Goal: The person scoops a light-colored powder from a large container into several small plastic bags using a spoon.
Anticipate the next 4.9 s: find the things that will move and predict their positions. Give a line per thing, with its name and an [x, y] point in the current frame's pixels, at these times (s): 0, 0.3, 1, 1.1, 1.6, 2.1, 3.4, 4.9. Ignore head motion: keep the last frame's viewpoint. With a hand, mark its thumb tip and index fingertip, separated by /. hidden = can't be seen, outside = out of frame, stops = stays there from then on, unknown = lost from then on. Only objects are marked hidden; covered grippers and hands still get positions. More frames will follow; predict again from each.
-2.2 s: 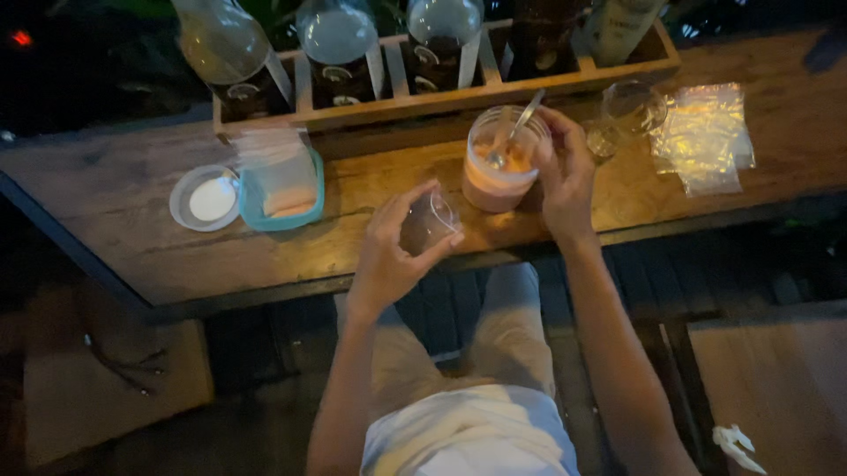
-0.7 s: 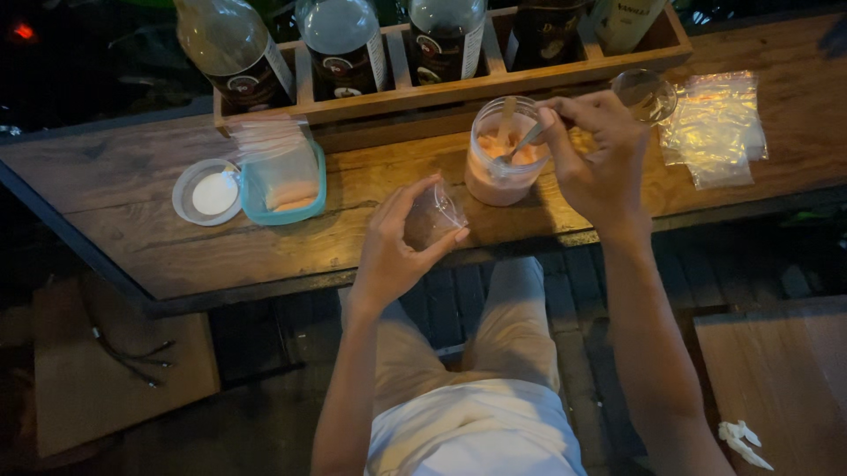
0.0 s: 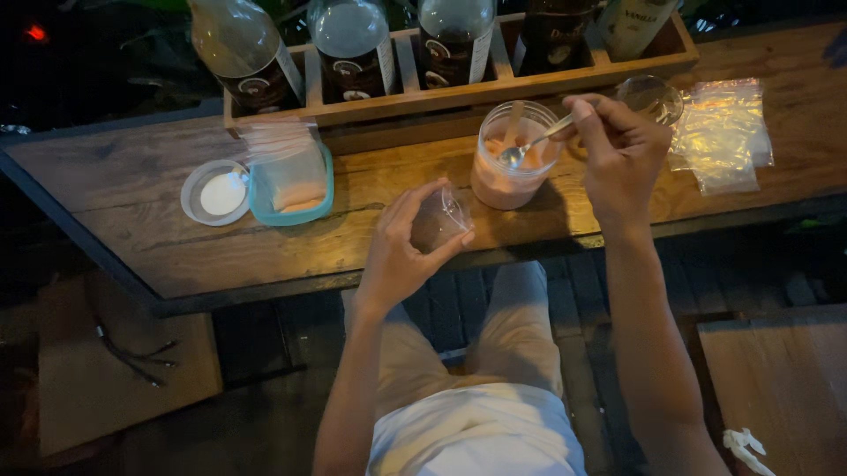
metal spoon: [544, 136] [544, 136] [560, 126] [562, 125] [533, 150] [489, 189] [478, 193] [545, 146]
small clear zip bag: [439, 218] [439, 218] [439, 218] [438, 219] [432, 219] [426, 218] [418, 216] [432, 217]
left hand: [468, 240]/[444, 180] [467, 239]/[443, 180] [467, 237]/[445, 183] [465, 237]/[444, 184] [462, 237]/[436, 181] [457, 236]/[428, 177] [453, 232]/[420, 176] [460, 235]/[437, 180]
right hand: [575, 100]/[561, 105] [575, 100]/[560, 96] [595, 93]/[586, 87] [598, 96]/[591, 88] [580, 122]/[570, 115] [517, 174]/[511, 177] [499, 196]/[497, 187] [567, 121]/[550, 120]

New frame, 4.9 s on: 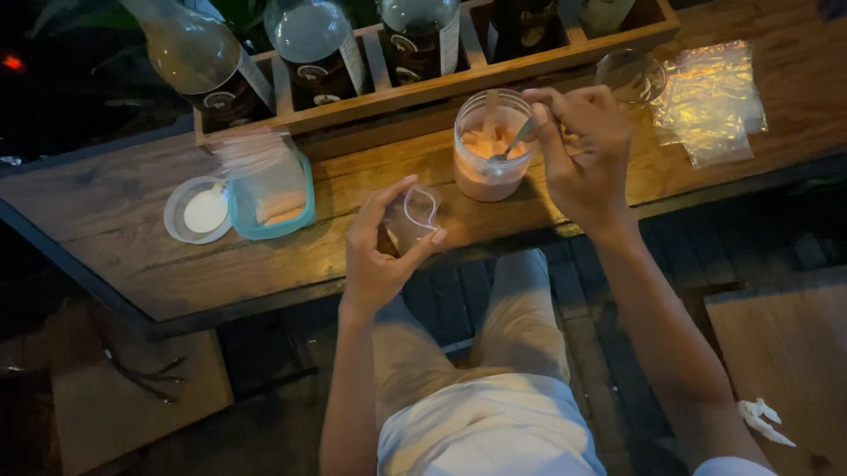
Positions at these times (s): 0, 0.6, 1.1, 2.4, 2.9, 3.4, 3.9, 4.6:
metal spoon: [520, 136] [521, 133] [523, 128] [460, 165] [441, 188] [412, 214] [387, 237] [436, 205]
small clear zip bag: [412, 219] [412, 218] [411, 218] [398, 220] [385, 220] [381, 221] [379, 222] [399, 221]
left hand: [442, 236]/[413, 182] [442, 232]/[413, 181] [440, 234]/[413, 182] [431, 235]/[401, 183] [421, 230]/[387, 178] [421, 229]/[384, 181] [410, 231]/[380, 181] [434, 237]/[403, 184]
right hand: [540, 109]/[524, 109] [547, 104]/[526, 116] [558, 91]/[543, 82] [501, 145]/[483, 147] [478, 176]/[469, 164] [443, 219]/[431, 217] [420, 264]/[394, 268] [455, 203]/[451, 199]

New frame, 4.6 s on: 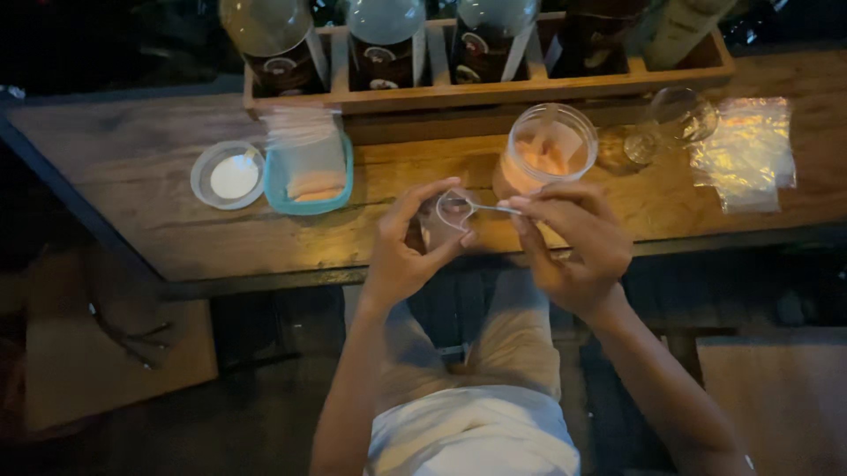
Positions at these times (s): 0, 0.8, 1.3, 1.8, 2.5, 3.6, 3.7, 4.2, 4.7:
metal spoon: [495, 208] [583, 117] [571, 133] [566, 132] [562, 130] [552, 120] [545, 125] [497, 158] [485, 173]
small clear zip bag: [447, 218] [459, 218] [462, 212] [461, 211] [454, 214] [446, 216] [443, 214] [428, 210] [428, 209]
left hand: [479, 239]/[458, 182] [483, 238]/[469, 185] [483, 232]/[471, 181] [483, 228]/[469, 178] [477, 236]/[463, 182] [470, 234]/[456, 187] [468, 231]/[451, 183] [452, 226]/[431, 177] [449, 226]/[430, 179]
right hand: [512, 209]/[512, 204] [629, 92]/[612, 75] [600, 104]/[577, 101] [593, 103]/[570, 107] [595, 94]/[576, 91] [599, 88]/[582, 79] [592, 98]/[580, 86] [547, 140]/[534, 135] [531, 165]/[523, 152]

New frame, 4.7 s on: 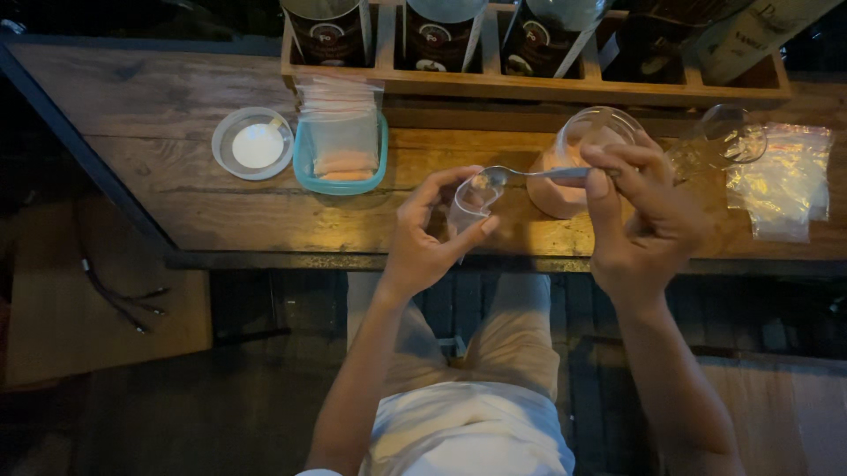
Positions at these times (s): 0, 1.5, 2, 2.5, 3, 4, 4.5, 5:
metal spoon: [543, 173] [495, 227] [498, 231] [503, 229] [596, 177] [659, 151] [642, 155] [638, 151]
small clear zip bag: [471, 204] [470, 207] [473, 209] [476, 209] [485, 213] [495, 214] stops
left hand: [492, 224]/[477, 173] [491, 223]/[477, 172] [492, 223]/[479, 172] [500, 223]/[486, 171] [510, 230]/[497, 179] [513, 228]/[505, 183] stops
right hand: [595, 170]/[589, 155] [520, 258]/[498, 255] [519, 272]/[502, 275] [527, 263]/[516, 265] [622, 187]/[636, 183] [690, 136]/[712, 107] [664, 142]/[677, 105] [660, 134]/[672, 104]

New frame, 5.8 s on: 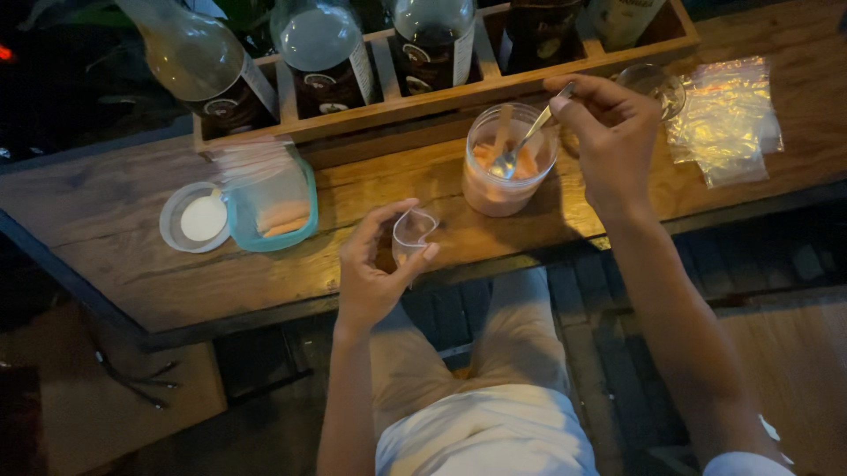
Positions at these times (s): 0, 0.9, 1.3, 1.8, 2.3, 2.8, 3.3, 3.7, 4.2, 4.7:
metal spoon: [531, 131] [495, 141] [459, 171] [433, 204] [411, 247] [411, 256] [417, 260] [465, 217] [567, 133] [553, 148]
small clear zip bag: [412, 238] [409, 236] [400, 236] [394, 236] [389, 238] [386, 246] [393, 242] [400, 240] [409, 236] [410, 236]
left hand: [435, 248]/[416, 205] [431, 250]/[410, 205] [424, 250]/[402, 203] [417, 251]/[392, 202] [416, 250]/[389, 205] [413, 253]/[383, 211] [418, 251]/[389, 209] [422, 249]/[400, 207] [432, 245]/[409, 204] [431, 242]/[409, 203]
right hand: [553, 97]/[548, 84] [531, 114]/[529, 97] [499, 143]/[498, 129] [468, 193]/[469, 184] [445, 252]/[435, 262] [444, 280]/[435, 284] [452, 295]/[440, 296] [513, 217]/[510, 219] [629, 122]/[622, 102] [574, 121]/[560, 107]

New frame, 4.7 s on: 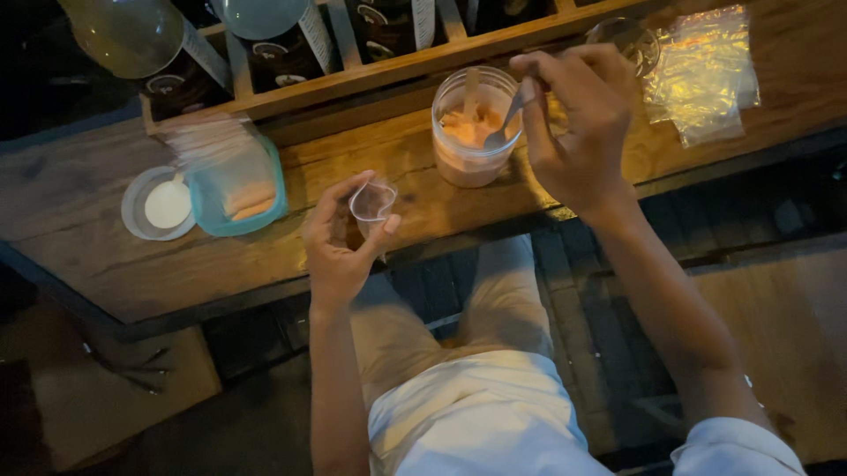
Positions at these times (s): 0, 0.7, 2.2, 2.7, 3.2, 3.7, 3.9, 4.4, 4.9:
metal spoon: [511, 112] [503, 112] [512, 85] [482, 106] [422, 143] [396, 174] [390, 191] [375, 230] [392, 221]
small clear zip bag: [372, 212] [371, 211] [365, 212] [366, 215] [360, 216] stops
left hand: [394, 216]/[369, 177] [394, 218]/[368, 176] [389, 222]/[364, 178] [389, 224]/[363, 180] [385, 227]/[358, 182] [379, 227]/[352, 181] [379, 227]/[352, 181] [388, 229]/[351, 178] [386, 229]/[351, 180]
right hand: [531, 82]/[516, 68] [527, 82]/[514, 64] [553, 44]/[543, 35] [530, 69]/[519, 49] [467, 112]/[461, 91] [434, 162]/[431, 143] [431, 183]/[423, 179] [417, 251]/[393, 262] [426, 231]/[412, 240]

